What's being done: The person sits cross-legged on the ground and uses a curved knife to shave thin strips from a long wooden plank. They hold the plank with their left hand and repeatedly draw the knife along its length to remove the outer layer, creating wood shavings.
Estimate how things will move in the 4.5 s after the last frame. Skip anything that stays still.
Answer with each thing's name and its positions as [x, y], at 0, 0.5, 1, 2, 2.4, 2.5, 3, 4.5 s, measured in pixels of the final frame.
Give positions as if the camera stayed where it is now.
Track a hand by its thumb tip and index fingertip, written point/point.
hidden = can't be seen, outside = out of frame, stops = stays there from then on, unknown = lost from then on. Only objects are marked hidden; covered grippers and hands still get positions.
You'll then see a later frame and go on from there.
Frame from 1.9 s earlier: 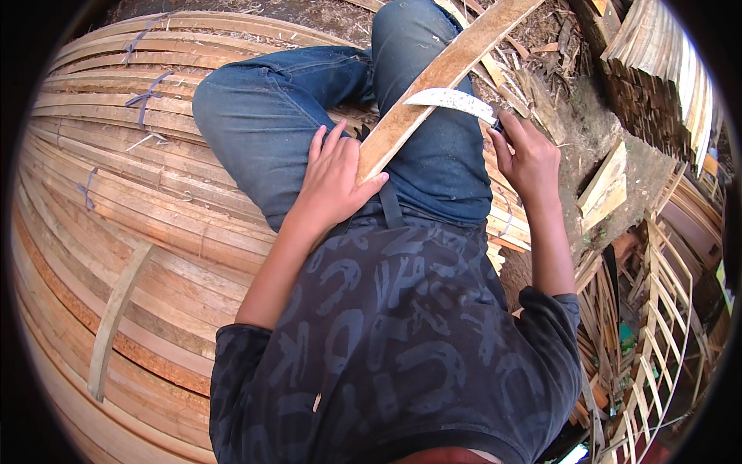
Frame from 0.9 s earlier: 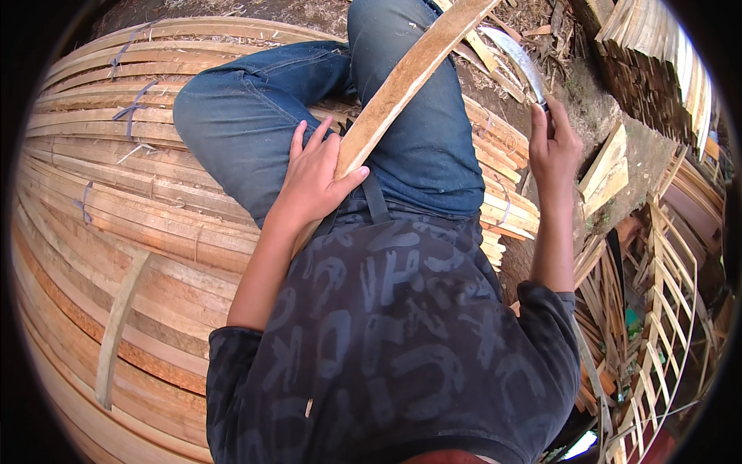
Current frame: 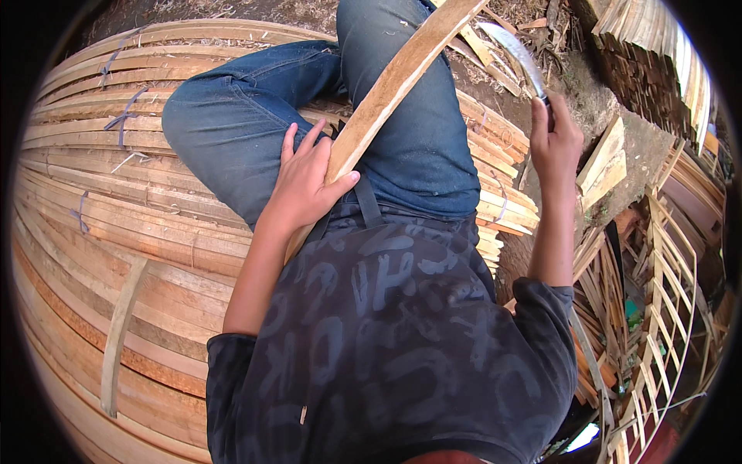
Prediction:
curved knife with dark handle: [523, 58] [439, 71] [651, 84] [666, 88] [426, 82] [414, 96] [457, 70] [631, 84]
right hand: [537, 100]/[543, 96] [468, 96]/[484, 85] [634, 108]/[631, 109] [648, 103]/[644, 112] [462, 116]/[487, 125] [449, 126]/[476, 131] [498, 85]/[522, 93] [620, 119]/[618, 137]

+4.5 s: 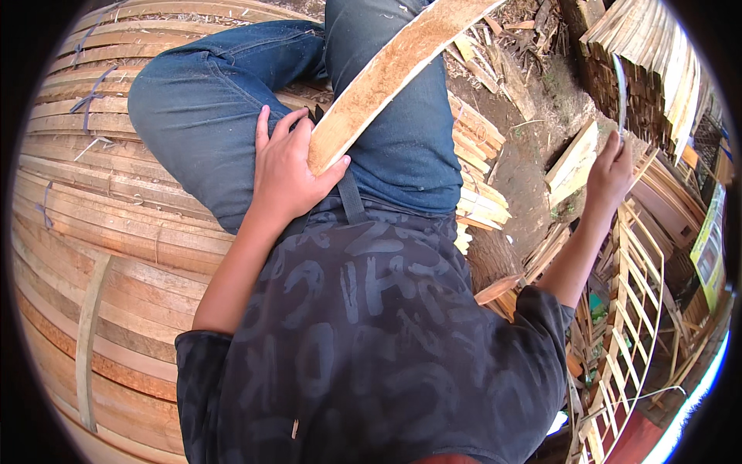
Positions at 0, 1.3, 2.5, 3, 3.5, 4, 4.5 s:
long wooden plank: [380, 79] [379, 75] [371, 85] [366, 87] [384, 83] [426, 81] [431, 48]
curved knife with dark handle: [623, 102] [458, 36] [550, 52] [585, 31] [509, 63] [590, 57] [589, 16]
right hand: [607, 133]/[602, 148] [486, 65]/[511, 75] [550, 83]/[564, 104] [585, 55]/[594, 74] [502, 93]/[515, 119] [589, 88]/[597, 97] [586, 48]/[592, 60]

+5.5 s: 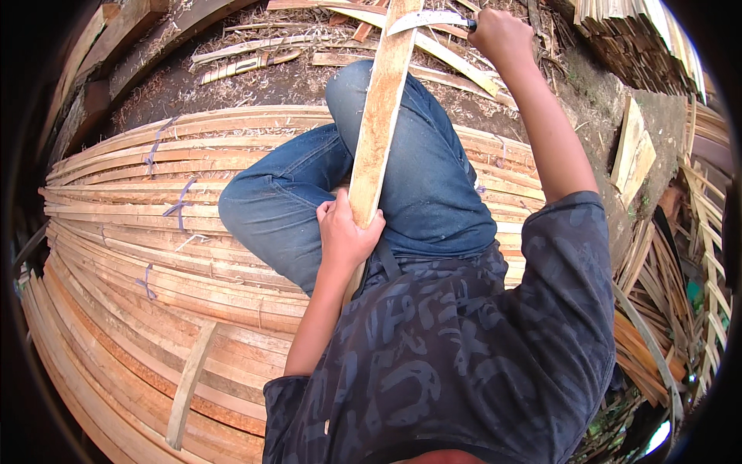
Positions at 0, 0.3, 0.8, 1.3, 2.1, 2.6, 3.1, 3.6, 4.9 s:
curved knife with dark handle: [436, 17] [402, 57] [419, 41] outside [420, 34] outside outside [411, 23] [416, 34]
left hand: [379, 214]/[356, 200] [377, 219]/[356, 205] [379, 220]/[356, 208] [379, 222]/[356, 209] [377, 228]/[356, 213] [377, 220]/[356, 209] [377, 224]/[357, 208] [375, 230]/[360, 202] [376, 239]/[363, 207]
right hand: [478, 29]/[488, 28] [448, 58]/[458, 60] [458, 53]/[472, 54] [487, 13]/[498, 15] [457, 37]/[470, 42] outside outside [460, 27]/[471, 31] [454, 43]/[465, 55]

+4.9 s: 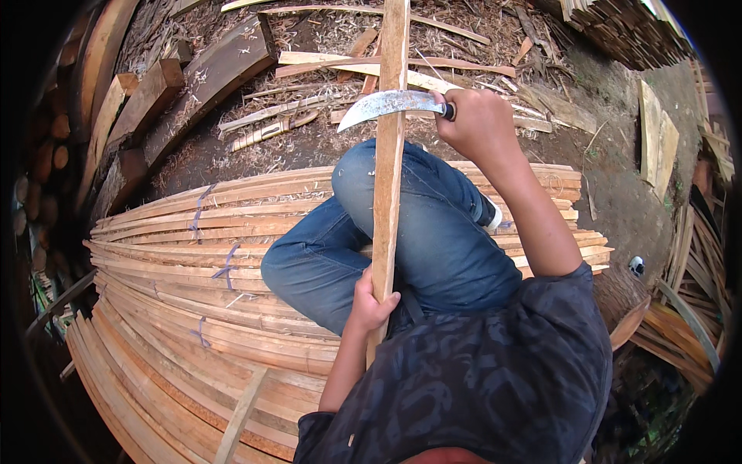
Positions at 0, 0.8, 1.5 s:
curved knife with dark handle: [400, 101] [394, 173] [425, 83]
right hand: [436, 102]/[451, 108] [428, 169]/[439, 173] [463, 93]/[473, 91]

